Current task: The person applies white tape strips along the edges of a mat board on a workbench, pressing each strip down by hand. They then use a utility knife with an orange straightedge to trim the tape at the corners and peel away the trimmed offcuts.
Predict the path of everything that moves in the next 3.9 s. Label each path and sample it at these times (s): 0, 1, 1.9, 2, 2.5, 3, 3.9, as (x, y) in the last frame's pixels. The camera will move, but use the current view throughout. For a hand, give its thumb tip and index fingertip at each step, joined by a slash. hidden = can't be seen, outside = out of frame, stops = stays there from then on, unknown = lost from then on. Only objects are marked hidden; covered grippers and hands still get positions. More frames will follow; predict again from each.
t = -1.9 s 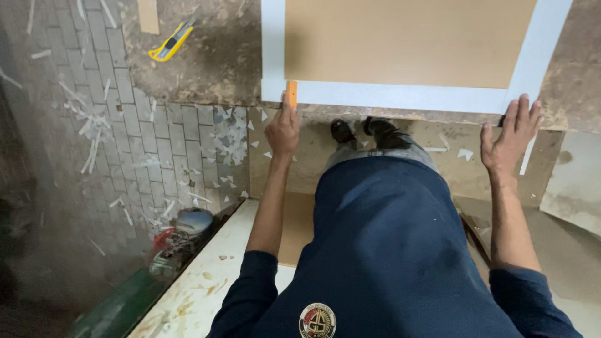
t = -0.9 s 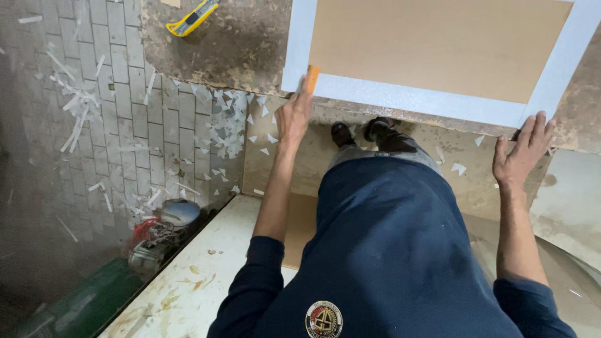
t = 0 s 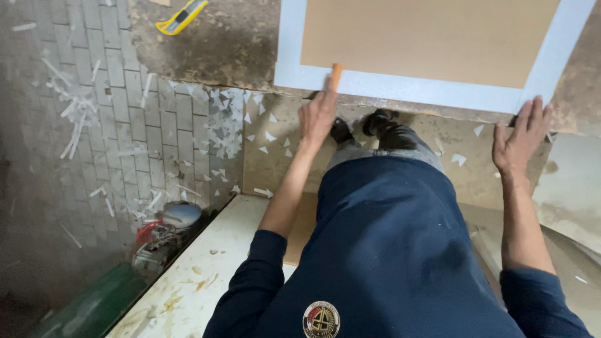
orange straightedge: (335, 78) (525, 81) (456, 41) (430, 36) (350, 76) (346, 90) (287, 89)
yellow utility knife: (183, 16) (183, 16) (183, 16) (183, 16) (188, 5) (220, 23) (296, 39)
left hand: (337, 92)/(330, 66) (517, 100)/(527, 71) (449, 61)/(437, 26) (427, 54)/(414, 19) (193, 14)/outside (220, 37)/(208, 14) (291, 75)/(287, 22)
right hand: (494, 115)/(531, 86) (521, 132)/(543, 103) (426, 98)/(486, 7) (402, 88)/outside (341, 110)/(353, 48) (336, 115)/(356, 59) (265, 108)/(303, 69)

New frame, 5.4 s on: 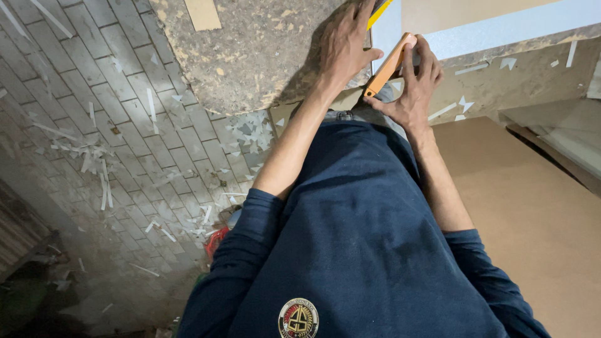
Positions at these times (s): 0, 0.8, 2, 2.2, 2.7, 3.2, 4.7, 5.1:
orange straightedge: (389, 66) (390, 64) (385, 64) (386, 65) (293, 37) stops
yellow utility knife: (377, 13) (380, 61) (357, 89) (313, 42) outside stops
left hand: (382, 52)/outside (369, 81)/(374, 49) (336, 104)/(346, 74) (306, 67)/(304, 33) (318, 49)/(319, 20) (365, 74)/(367, 47) outside outside
right hand: (365, 97)/(408, 44) (366, 101)/(405, 43) (364, 104)/(404, 44) (365, 98)/(401, 44) (331, 89)/(355, 31) (385, 90)/(392, 71) (383, 30)/(387, 28) (384, 31)/(385, 30)

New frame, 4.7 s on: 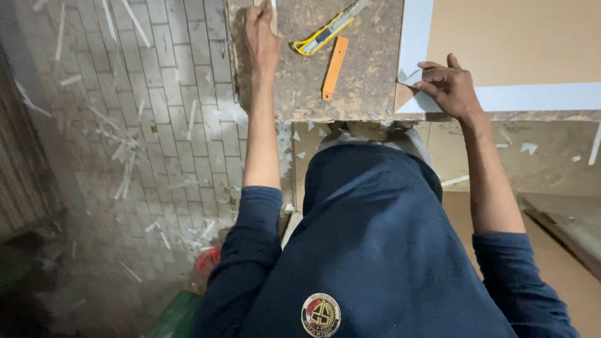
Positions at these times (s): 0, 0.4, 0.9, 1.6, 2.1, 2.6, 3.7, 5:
left hand: (271, 22)/outside (271, 18)/outside (273, 22)/outside (376, 112)/(399, 93) (377, 116)/(402, 98) (367, 127)/(389, 107) (378, 118)/(396, 96) (329, 85)/(324, 55)
right hand: (411, 82)/(415, 82) (412, 84)/(413, 84) (413, 82)/(413, 81) (405, 79)/(406, 75) (404, 82)/(405, 80) (405, 84)/(405, 78) (410, 82)/(409, 80) (399, 102)/(399, 93)

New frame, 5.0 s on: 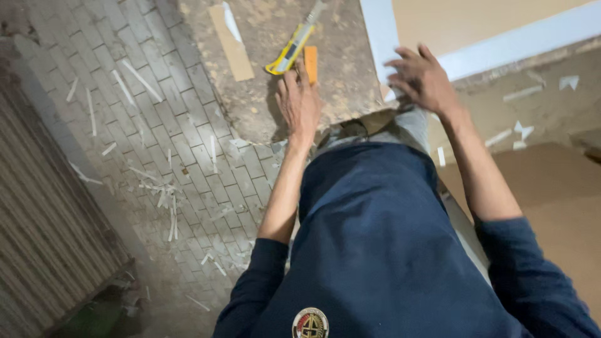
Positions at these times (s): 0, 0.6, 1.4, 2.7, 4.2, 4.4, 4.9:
tan mat board with white tape border: (474, 28) (474, 28) (474, 28) (474, 28) outside outside outside
orange straightedge: (311, 68) (326, 64) (383, 92) (393, 78) (283, 59) (295, 65) (349, 81)
left hand: (318, 88)/(304, 62) (325, 80)/(317, 64) (361, 98)/(373, 83) (381, 94)/(381, 86) (282, 58)/(279, 58) (295, 64)/(290, 63) (353, 82)/(350, 70)
right hand: (390, 83)/(387, 75) (408, 91)/(412, 80) (406, 89)/(411, 76) (477, 56)/(479, 53) outside (505, 34)/(516, 9) (419, 88)/(438, 66)

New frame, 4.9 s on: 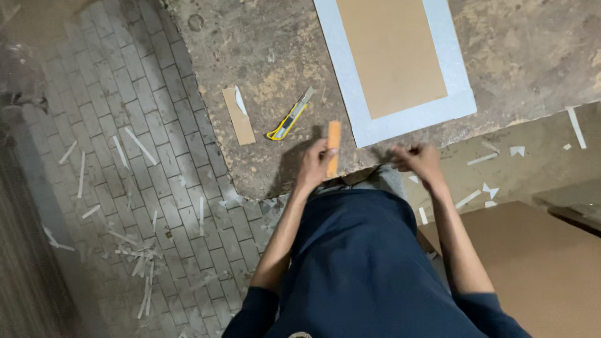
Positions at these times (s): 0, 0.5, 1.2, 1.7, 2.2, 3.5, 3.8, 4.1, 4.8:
orange straightedge: (333, 148) (365, 161) (374, 149) (368, 147) (369, 146) (370, 146) (375, 143) (374, 141) (345, 147)
yellow utility knife: (291, 117) (291, 117) (299, 112) (356, 121) (354, 122) (361, 139) (366, 137) (366, 143) (298, 133)
left hand: (336, 150)/(333, 141) (369, 159)/(370, 142) (300, 129)/(290, 112) (361, 139)/(348, 121) (360, 141)/(348, 123) (358, 156)/(356, 133) (363, 155)/(364, 135) (362, 165)/(363, 144) (297, 152)/(293, 127)
right hand: (389, 154)/(402, 138) (353, 188)/(376, 132) (357, 173)/(385, 127) (353, 171)/(378, 128) (354, 171)/(377, 129) (359, 175)/(380, 128) (369, 170)/(379, 129) (369, 165)/(380, 129) (342, 177)/(342, 133)

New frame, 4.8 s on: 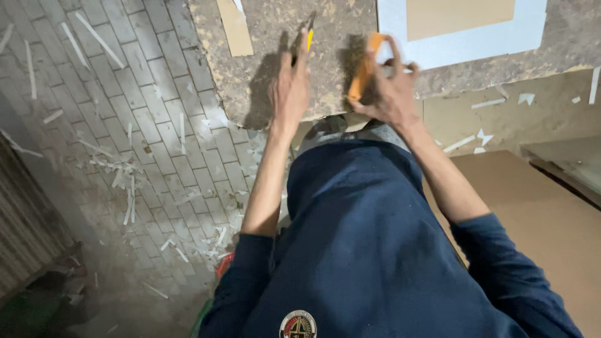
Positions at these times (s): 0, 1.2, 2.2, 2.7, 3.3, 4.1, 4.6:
orange straightedge: (364, 69) (314, 37) stops
yellow utility knife: (308, 41) (280, 45) stops
left hand: (304, 68)/(304, 30) (399, 50)/(405, 35) (210, 149)/(211, 134) (234, 20)/outside (226, 33)/outside (375, 56)/(401, 52) (367, 67)/(395, 57)
right hand: (353, 107)/(366, 47) (419, 45)/(423, 41) (429, 50)/(436, 50) (430, 47)/(438, 49) (429, 46)/(438, 45) (431, 49)/(440, 54) (429, 53)/(438, 56)

